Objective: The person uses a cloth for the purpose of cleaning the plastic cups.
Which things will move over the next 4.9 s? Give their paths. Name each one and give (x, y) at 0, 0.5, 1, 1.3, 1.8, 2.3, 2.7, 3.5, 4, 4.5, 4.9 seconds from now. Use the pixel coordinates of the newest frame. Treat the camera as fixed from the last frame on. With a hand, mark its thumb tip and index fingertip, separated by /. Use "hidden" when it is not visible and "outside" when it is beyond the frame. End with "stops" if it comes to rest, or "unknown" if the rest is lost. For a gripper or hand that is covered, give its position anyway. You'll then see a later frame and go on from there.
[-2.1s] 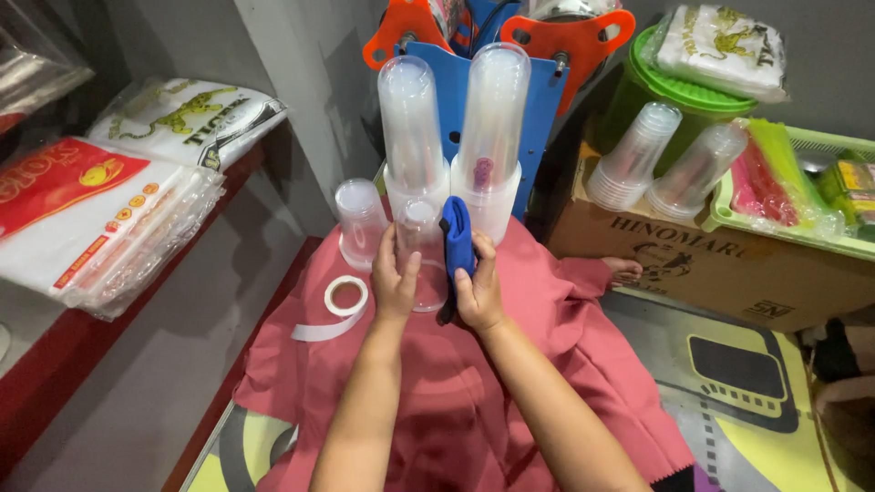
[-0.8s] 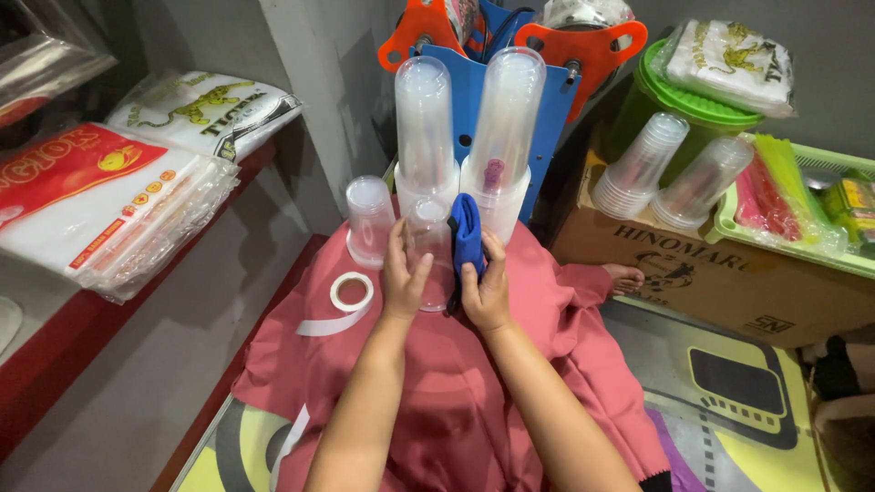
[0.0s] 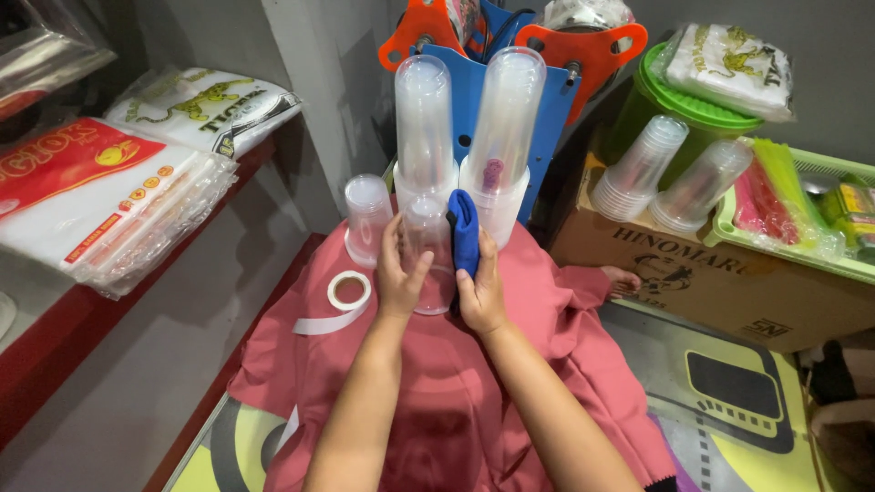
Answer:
folded blue cloth: (463, 238) (463, 237) (469, 236) (474, 235) (484, 238) (470, 233) (469, 231) (460, 240) stops
left hand: (431, 253)/(400, 214) (443, 259)/(403, 217) (449, 258)/(402, 215) (449, 254)/(407, 219) (441, 246)/(401, 210) (435, 249)/(406, 216) (437, 252)/(408, 217) (446, 256)/(401, 223) (446, 265)/(410, 227) stops
right hand: (461, 270)/(476, 228) (447, 273)/(478, 227) (453, 261)/(483, 220) (462, 256)/(492, 232) (483, 255)/(505, 236) (461, 253)/(481, 234) (459, 261)/(481, 224) (448, 276)/(469, 235) (465, 268)/(469, 231) (465, 264)/(468, 230) (467, 261)/(470, 228)

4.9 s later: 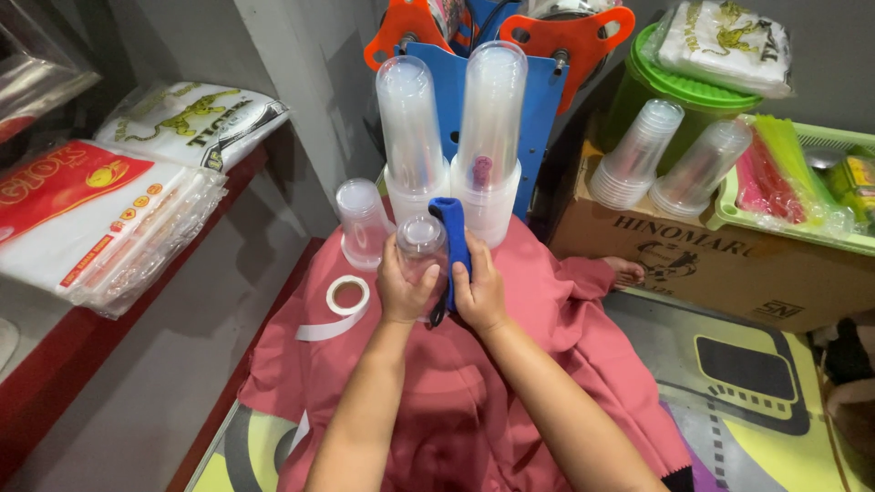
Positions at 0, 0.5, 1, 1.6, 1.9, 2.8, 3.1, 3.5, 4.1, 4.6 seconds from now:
folded blue cloth: (453, 246) (452, 244) (447, 238) (460, 248) (461, 247) (471, 236) stops
left hand: (438, 265)/(405, 228) (440, 260)/(404, 225) (439, 267)/(401, 227) (443, 268)/(408, 224) (447, 266)/(410, 221) (447, 260)/(404, 228) (456, 261)/(405, 225) (449, 256)/(408, 223) (450, 263)/(411, 230) (433, 259)/(408, 229)
right hand: (459, 262)/(460, 228) (458, 266)/(461, 231) (454, 257)/(456, 227) (455, 282)/(471, 263) (455, 275)/(473, 255) (466, 265)/(480, 223) (466, 264)/(478, 222) (466, 261)/(477, 221) (462, 263)/(473, 223) (458, 263)/(476, 220)

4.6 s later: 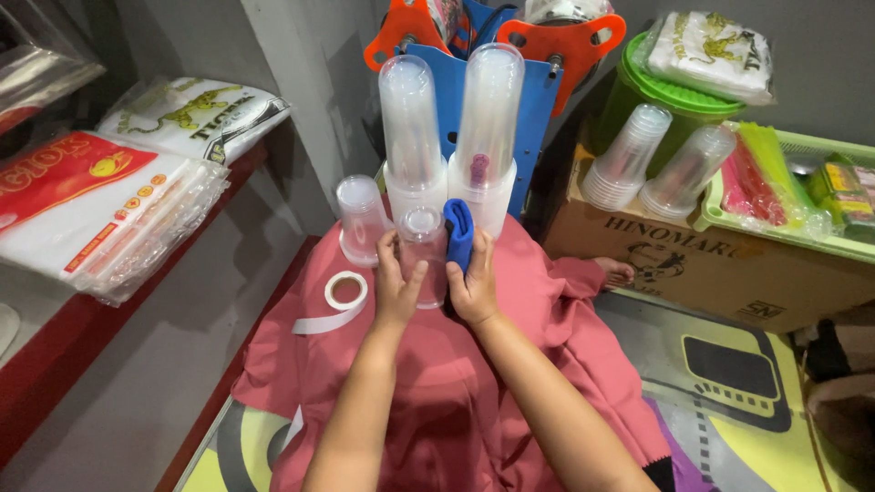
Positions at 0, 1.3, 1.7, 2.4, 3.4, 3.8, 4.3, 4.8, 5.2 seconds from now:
clear plastic cup: (422, 256) (424, 266) (432, 276) (435, 283) (440, 296) (431, 291) (429, 289) (423, 272) (417, 271)
folded blue cloth: (459, 238) (464, 254) (470, 254) (475, 255) (466, 256) (466, 264) (455, 257) (456, 253) (447, 251)
left hand: (426, 260)/(400, 230) (433, 273)/(394, 238) (445, 292)/(410, 239) (444, 288)/(424, 252) (425, 306)/(422, 253) (390, 279)/(409, 251) (424, 301)/(408, 250) (385, 254)/(407, 241) (372, 259)/(404, 236)
right hand: (450, 264)/(468, 222) (472, 277)/(467, 233) (478, 273)/(469, 236) (481, 272)/(481, 237) (469, 272)/(463, 240) (469, 283)/(468, 253) (460, 266)/(450, 234) (463, 264)/(463, 232) (445, 262)/(453, 232)

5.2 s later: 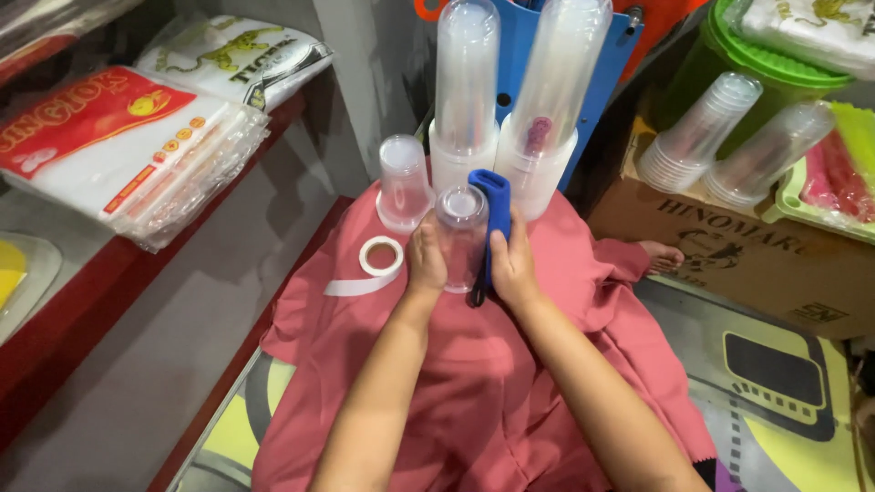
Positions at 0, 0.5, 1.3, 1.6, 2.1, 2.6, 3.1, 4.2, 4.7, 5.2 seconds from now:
left hand: (416, 221)/(448, 200) (416, 220)/(448, 207) (417, 216)/(437, 196) (417, 214)/(435, 194) (416, 215)/(434, 194) (415, 216)/(436, 198) (417, 219)/(420, 206) (428, 218)/(442, 236) (438, 245)/(435, 207) (422, 230)/(447, 222)
right hand: (493, 230)/(503, 199) (493, 227)/(493, 200) (486, 226)/(494, 197) (487, 225)/(492, 199) (487, 225)/(491, 198) (485, 229)/(487, 202) (493, 249)/(499, 214) (504, 253)/(518, 216) (500, 236)/(501, 205) (507, 248)/(516, 215)

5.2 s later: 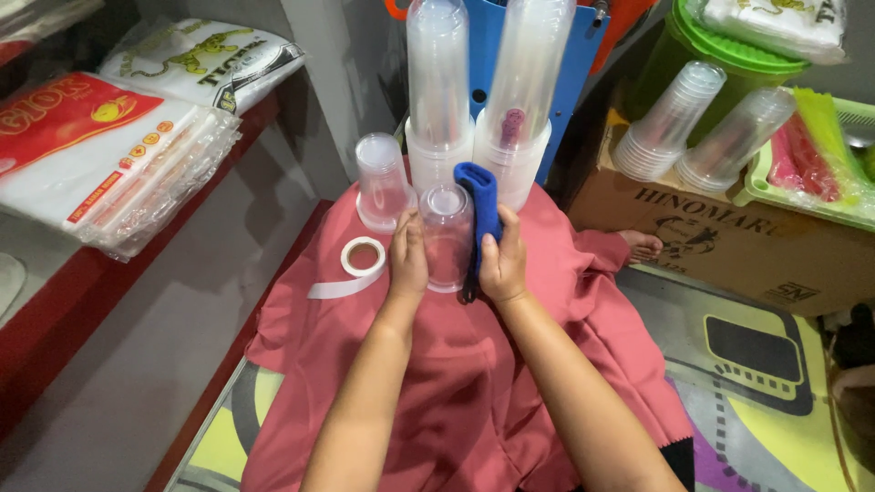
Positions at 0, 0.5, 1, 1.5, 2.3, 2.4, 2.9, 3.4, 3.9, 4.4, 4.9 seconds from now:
left hand: (404, 223)/(429, 215) (411, 241)/(432, 225) (423, 229)/(421, 213) (455, 240)/(434, 206) (451, 251)/(424, 210) (467, 253)/(426, 212) (427, 226)/(423, 203) (465, 240)/(429, 208) (450, 239)/(433, 206) (443, 236)/(431, 202) (446, 243)/(430, 217)
right hand: (488, 236)/(495, 204) (482, 225)/(479, 197) (490, 228)/(499, 206) (486, 226)/(486, 201) (483, 232)/(482, 198) (483, 231)/(482, 198) (489, 229)/(491, 195) (493, 229)/(493, 196) (502, 229)/(505, 197) (485, 238)/(499, 201) (491, 243)/(511, 202)

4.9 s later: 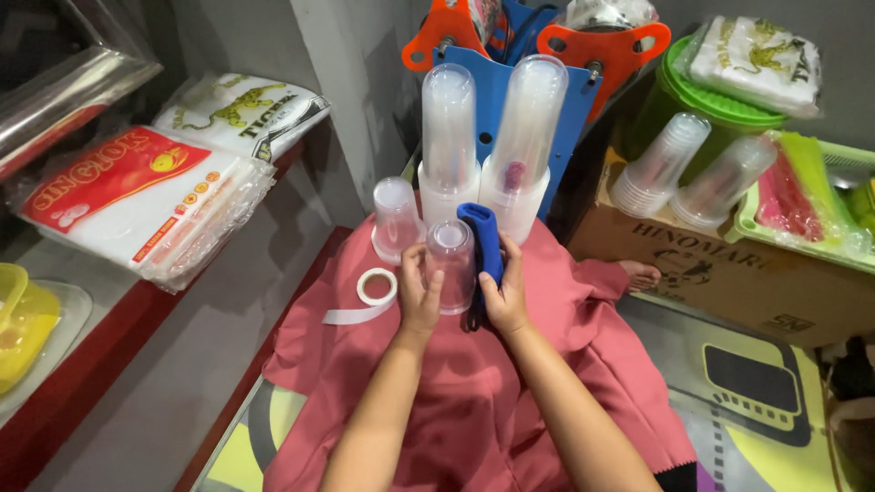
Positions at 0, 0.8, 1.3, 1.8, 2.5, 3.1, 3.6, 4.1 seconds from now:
clear plastic cup: (450, 265) (442, 267) (434, 262) (438, 256) (432, 241) stops
folded blue cloth: (485, 250) (500, 250) (513, 276) (525, 275) stops
left hand: (439, 271)/(424, 244) (438, 277)/(417, 245) (398, 286)/(376, 266) (400, 290)/(360, 262) (405, 293)/(384, 279) (390, 289)/(389, 283) (393, 293)/(395, 290) (393, 295)/(390, 296)
right hand: (484, 271)/(503, 231) (508, 279)/(500, 237) (479, 296)/(485, 249) (431, 285)/(462, 229) (441, 266)/(470, 233) (397, 292)/(384, 276) (399, 290)/(393, 275) (423, 273)/(420, 260)

